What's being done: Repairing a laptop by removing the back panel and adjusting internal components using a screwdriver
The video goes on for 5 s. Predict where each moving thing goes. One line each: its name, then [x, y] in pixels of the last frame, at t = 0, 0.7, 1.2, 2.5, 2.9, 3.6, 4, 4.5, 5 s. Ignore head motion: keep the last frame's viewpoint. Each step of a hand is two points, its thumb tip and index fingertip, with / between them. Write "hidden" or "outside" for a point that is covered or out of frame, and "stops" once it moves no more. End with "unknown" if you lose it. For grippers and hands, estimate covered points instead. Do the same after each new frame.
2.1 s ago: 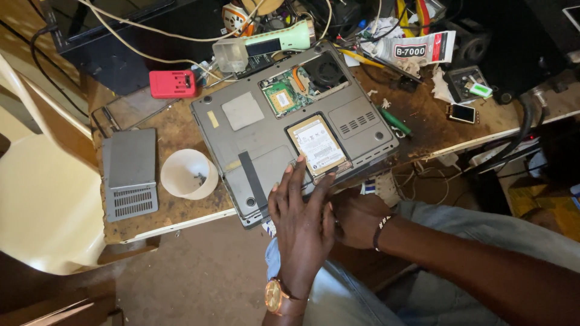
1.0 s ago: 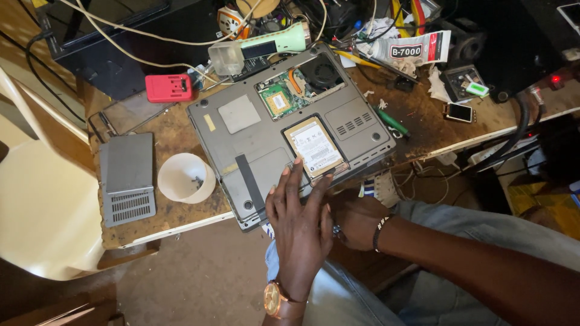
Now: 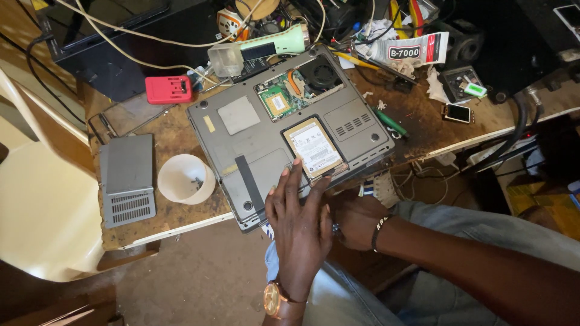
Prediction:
right hand: [336, 227]/[335, 218] [332, 221]/[324, 201] [335, 220]/[328, 200] [329, 223]/[327, 207] [330, 226]/[327, 207] [331, 223]/[330, 210] [330, 222]/[324, 204] [333, 228]/[335, 216] [333, 225]/[329, 209]

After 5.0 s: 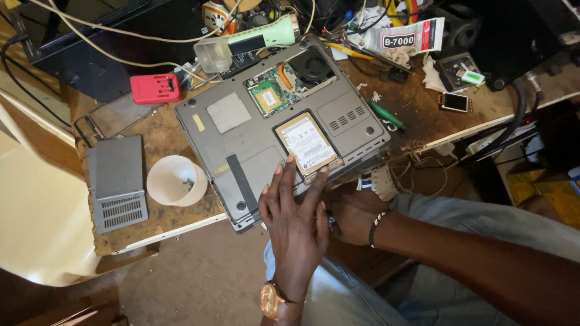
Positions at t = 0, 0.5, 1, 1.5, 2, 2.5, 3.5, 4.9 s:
black remote control: [332, 221] [330, 220] [329, 220] [330, 218] [331, 221] [357, 223] [388, 27] [385, 42]
left hand: [317, 206]/[325, 171] [314, 202]/[323, 167] [306, 209]/[324, 169] [311, 202]/[323, 168] [312, 215]/[331, 167] [311, 206]/[323, 177] [308, 218]/[315, 195] [159, 206]/[96, 203]
right hand: [331, 221]/[327, 205] [331, 229]/[345, 230] [335, 233]/[319, 202] [333, 232]/[322, 202] [333, 233]/[338, 216] [378, 244]/[369, 214] [380, 52]/[403, 27] [387, 186]/[361, 133]

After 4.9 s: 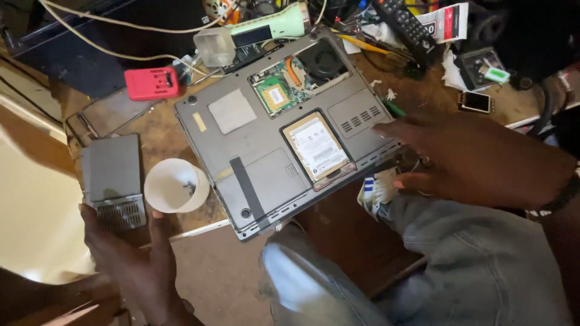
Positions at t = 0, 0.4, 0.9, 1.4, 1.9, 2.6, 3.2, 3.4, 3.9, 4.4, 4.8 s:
plain gray hard drive cover: [114, 168] [114, 168] [114, 168] [114, 174] [101, 178] [113, 173] [165, 164] [191, 158] [200, 158] [260, 150] [296, 146]
left hand: [153, 209]/[83, 207] [157, 196]/[71, 207] [151, 197]/[67, 207] [143, 200]/[62, 213] [127, 201]/[54, 223] [145, 211]/[55, 233] [191, 209]/[90, 221] [210, 209]/[114, 212] [217, 208]/[127, 208] [276, 199]/[197, 189] [315, 190]/[254, 171]
right hand: [402, 189]/[374, 131] [406, 187]/[388, 120] [388, 196]/[367, 139] [403, 177]/[385, 120] [383, 196]/[364, 141] [337, 223]/[314, 186] [342, 176]/[317, 171] [318, 160]/[306, 154] [326, 175]/[303, 152] [324, 135]/[310, 116] [317, 156]/[307, 108]

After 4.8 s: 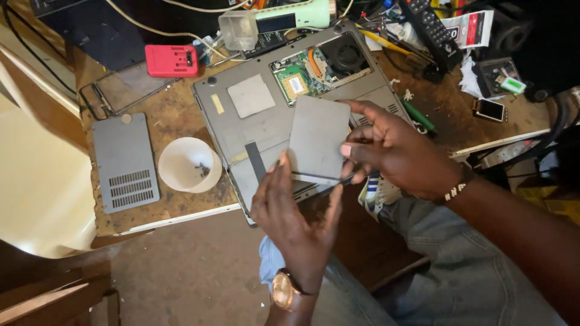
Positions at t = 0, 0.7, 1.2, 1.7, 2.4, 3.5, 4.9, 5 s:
plain gray hard drive cover: [319, 140] [341, 146] [345, 132] [351, 126] [308, 160] [302, 164] [345, 133] [344, 133]
left hand: [339, 185]/[283, 160] [338, 191]/[334, 170] [314, 189]/[279, 155] [314, 189]/[285, 156] [294, 207]/[297, 168] [301, 211]/[291, 157] [290, 191]/[302, 189] [290, 191]/[302, 189]
right hand: [343, 152]/[335, 103] [365, 142]/[355, 119] [374, 119]/[359, 98] [380, 108]/[363, 105] [330, 141]/[309, 151] [333, 143]/[324, 168] [366, 115]/[350, 117] [365, 117]/[348, 121]

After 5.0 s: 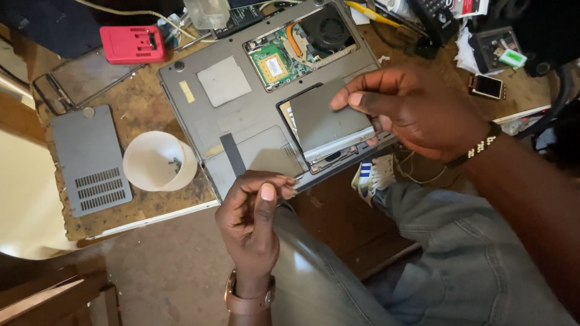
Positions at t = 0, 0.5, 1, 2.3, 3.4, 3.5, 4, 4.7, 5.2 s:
plain gray hard drive cover: [330, 119] [325, 126] [323, 127] [303, 185] [300, 210] stops
left hand: [268, 187]/[283, 184] [292, 184]/[289, 173] [298, 181]/[295, 152] [288, 202]/[299, 175] [281, 197]/[281, 183] stops
right hand: [351, 99]/[333, 104] [345, 108]/[330, 115] [344, 109]/[327, 117] [324, 151]/[299, 164] [301, 180]/[296, 163] [301, 181]/[298, 166] [301, 176]/[305, 174] [306, 175]/[308, 179] [314, 179]/[307, 155]

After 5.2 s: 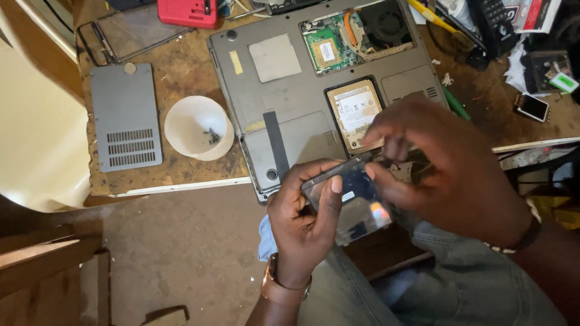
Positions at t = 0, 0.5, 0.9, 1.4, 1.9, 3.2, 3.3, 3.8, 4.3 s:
plain gray hard drive cover: [351, 197] [340, 190] [341, 189] [340, 188] [341, 191] [373, 95] [370, 95] [365, 116] [365, 116]
left hand: [337, 180]/[334, 167] [329, 183]/[327, 163] [328, 186]/[329, 166] [329, 188]/[330, 165] [328, 181]/[326, 165] [310, 166]/[293, 138] [310, 167]/[295, 136] [356, 183]/[353, 141] [361, 185]/[356, 138]
right hand: [369, 168]/[369, 142] [360, 162]/[363, 157] [357, 163]/[361, 156] [355, 159]/[357, 157] [374, 163]/[362, 137] [415, 96]/[416, 88] [415, 97]/[419, 90] [415, 151]/[390, 126] [418, 145]/[379, 117]

